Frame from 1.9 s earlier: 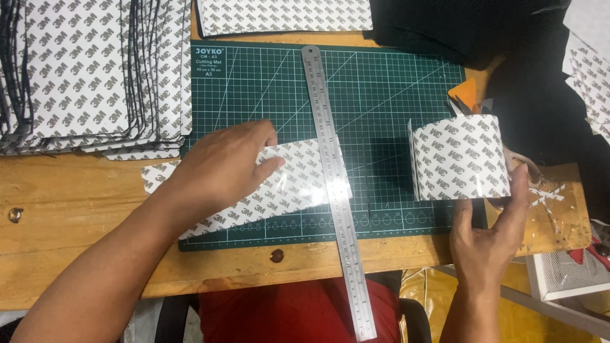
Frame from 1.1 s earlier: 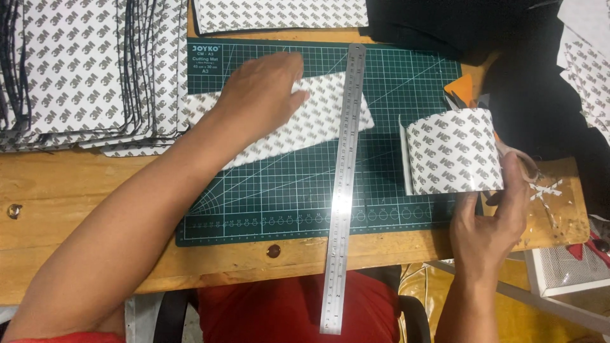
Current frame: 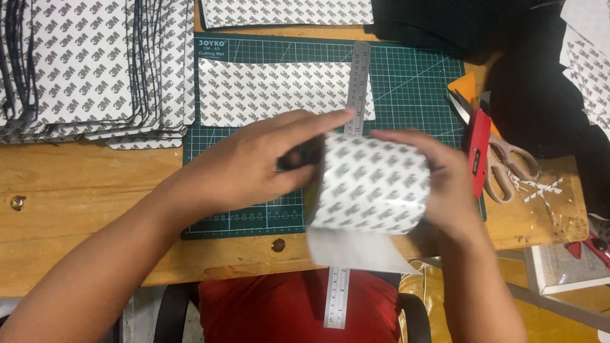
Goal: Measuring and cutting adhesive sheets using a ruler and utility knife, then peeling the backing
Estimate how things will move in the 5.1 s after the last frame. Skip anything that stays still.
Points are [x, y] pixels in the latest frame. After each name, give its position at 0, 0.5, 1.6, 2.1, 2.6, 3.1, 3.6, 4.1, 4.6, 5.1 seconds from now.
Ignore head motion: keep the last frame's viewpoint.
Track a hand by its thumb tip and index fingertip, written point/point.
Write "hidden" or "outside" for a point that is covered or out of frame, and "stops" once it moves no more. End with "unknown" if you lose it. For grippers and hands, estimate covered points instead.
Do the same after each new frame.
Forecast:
wide roll of 3M tape: [370, 184] [232, 179] [173, 196] [182, 195] [207, 181] [208, 180] [181, 179] [161, 177] [134, 180] [108, 175]
steel ruler: [354, 122] [348, 175] [454, 173] [420, 172] stops
left hand: [314, 178]/[347, 114] [199, 180]/[178, 137] [138, 195]/[114, 179] [133, 211]/[117, 186] [151, 198]/[151, 182] [155, 204]/[153, 182] [148, 199]/[124, 184] [130, 193]/[99, 174] [107, 192]/[34, 165] [62, 225]/[12, 174]
right hand: [377, 188]/[379, 136] [324, 241]/[328, 214] [449, 219]/[444, 193] [431, 232]/[430, 216] [301, 192]/[302, 196] [291, 188]/[292, 192] [292, 185]/[292, 193] [294, 182]/[293, 191] [310, 177]/[310, 189] [357, 184]/[355, 192]

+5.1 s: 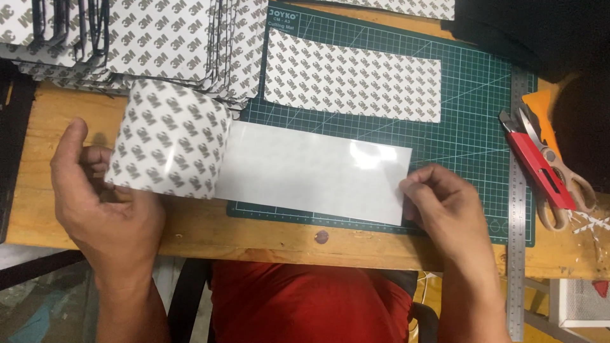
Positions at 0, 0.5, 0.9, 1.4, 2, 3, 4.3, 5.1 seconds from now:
wide roll of 3M tape: [170, 140] [171, 138] [180, 140] [183, 141] [181, 143] [179, 144] [187, 143] [197, 144]
left hand: [115, 184]/[77, 123] [115, 195]/[87, 130] [129, 179]/[104, 135] [139, 180]/[122, 139] [135, 185]/[130, 161] [145, 176]/[132, 159] [144, 185]/[138, 157] [151, 181]/[143, 155]
right hand: [409, 188]/[405, 196] [449, 188]/[446, 197] [461, 188]/[459, 196] [468, 188]/[466, 197] [469, 185]/[467, 195] [477, 186]/[479, 184] [497, 183]/[497, 179] [499, 185]/[497, 182]

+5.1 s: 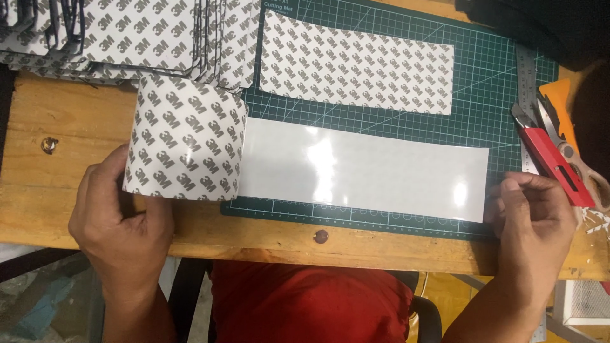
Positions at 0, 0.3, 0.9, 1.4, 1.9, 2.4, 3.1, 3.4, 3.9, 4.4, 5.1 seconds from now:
rectangular 3M adhesive sheet: [356, 70] [356, 70] [356, 70] [356, 70] [356, 70] [356, 70] [357, 66] [391, 56] [514, 41] [450, 53] [468, 24]
left hand: [140, 177]/[130, 149] [136, 186]/[130, 145] [144, 177]/[133, 148] [147, 175]/[132, 147] [151, 174]/[134, 146] [151, 202]/[112, 143] [145, 269]/[130, 219] [382, 232]/[392, 200] [492, 141]/[489, 112] [485, 169]/[468, 74] [474, 144]/[482, 75]
right hand: [512, 182]/[510, 179] [511, 181]/[511, 179] [514, 181]/[512, 180] [513, 181]/[512, 181] [536, 179]/[541, 175] [505, 99]/[515, 94] [431, 83]/[475, 51] [478, 58]/[497, 62] outside [468, 148]/[496, 114] [483, 133]/[496, 92]

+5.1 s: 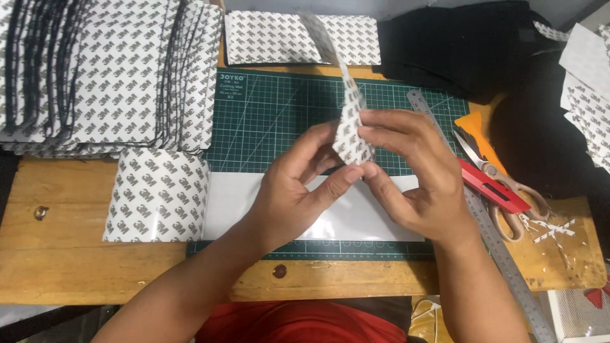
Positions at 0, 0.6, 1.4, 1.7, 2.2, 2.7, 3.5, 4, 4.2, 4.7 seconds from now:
rectangular 3M adhesive sheet: [347, 91] [317, 75] [309, 89] [307, 93] [310, 94] [307, 91] stops
left hand: [355, 173]/[357, 123] [352, 165]/[351, 128] [345, 162]/[345, 153] [348, 163]/[343, 160] [351, 166]/[344, 162] [353, 173]/[346, 164] [350, 170]/[347, 165] [348, 165]/[346, 164] [350, 167]/[347, 164] [353, 170]/[346, 168]
right hand: [363, 164]/[363, 135] [375, 170]/[358, 141] [359, 171]/[357, 148] [377, 164]/[355, 153] [368, 171]/[357, 156] [362, 176]/[354, 152] [360, 174]/[351, 150] [357, 178]/[353, 154] [361, 175]/[353, 156] [370, 169]/[358, 158]

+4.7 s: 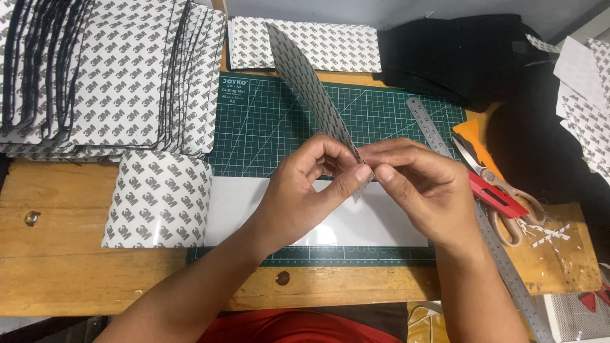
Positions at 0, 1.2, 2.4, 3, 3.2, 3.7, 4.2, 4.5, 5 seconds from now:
rectangular 3M adhesive sheet: [313, 95] [311, 95] [310, 94] [310, 95] [309, 95] [310, 96] [318, 94] [322, 92] [324, 89]

